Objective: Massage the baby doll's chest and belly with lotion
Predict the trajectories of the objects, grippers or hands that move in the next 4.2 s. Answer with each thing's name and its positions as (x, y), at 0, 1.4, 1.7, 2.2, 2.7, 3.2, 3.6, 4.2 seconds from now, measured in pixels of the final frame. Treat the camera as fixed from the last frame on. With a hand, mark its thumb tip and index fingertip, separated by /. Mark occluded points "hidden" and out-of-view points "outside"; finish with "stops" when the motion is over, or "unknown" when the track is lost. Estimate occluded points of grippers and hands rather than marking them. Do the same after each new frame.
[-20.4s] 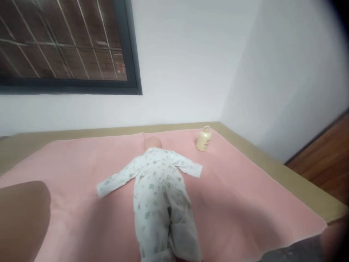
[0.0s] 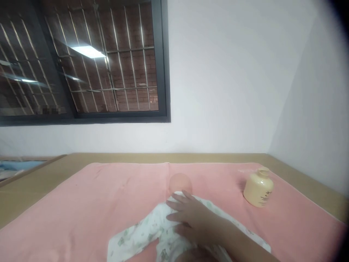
baby doll in white patterned onesie: (183, 234) (186, 238) (188, 242) (182, 234) (184, 235) (181, 239) (186, 240) (182, 243)
right hand: (177, 228)/(169, 223) (181, 209)/(174, 198) (194, 205)/(189, 202) (191, 206)/(187, 201) (188, 190)/(192, 199) (190, 209)/(190, 211) (192, 192)/(193, 201) (188, 208)/(190, 212)

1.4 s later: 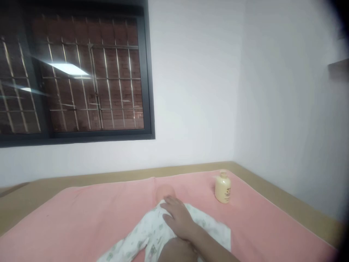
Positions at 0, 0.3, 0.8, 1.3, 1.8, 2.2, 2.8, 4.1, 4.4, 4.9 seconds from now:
right hand: (167, 215)/(161, 206) (177, 209)/(173, 208) (175, 210)/(172, 208) (172, 198)/(177, 207) (174, 213)/(174, 216) (176, 200)/(178, 208) (172, 211)/(174, 216) (175, 203)/(177, 211) (176, 213)/(177, 212) (180, 214)/(178, 213)

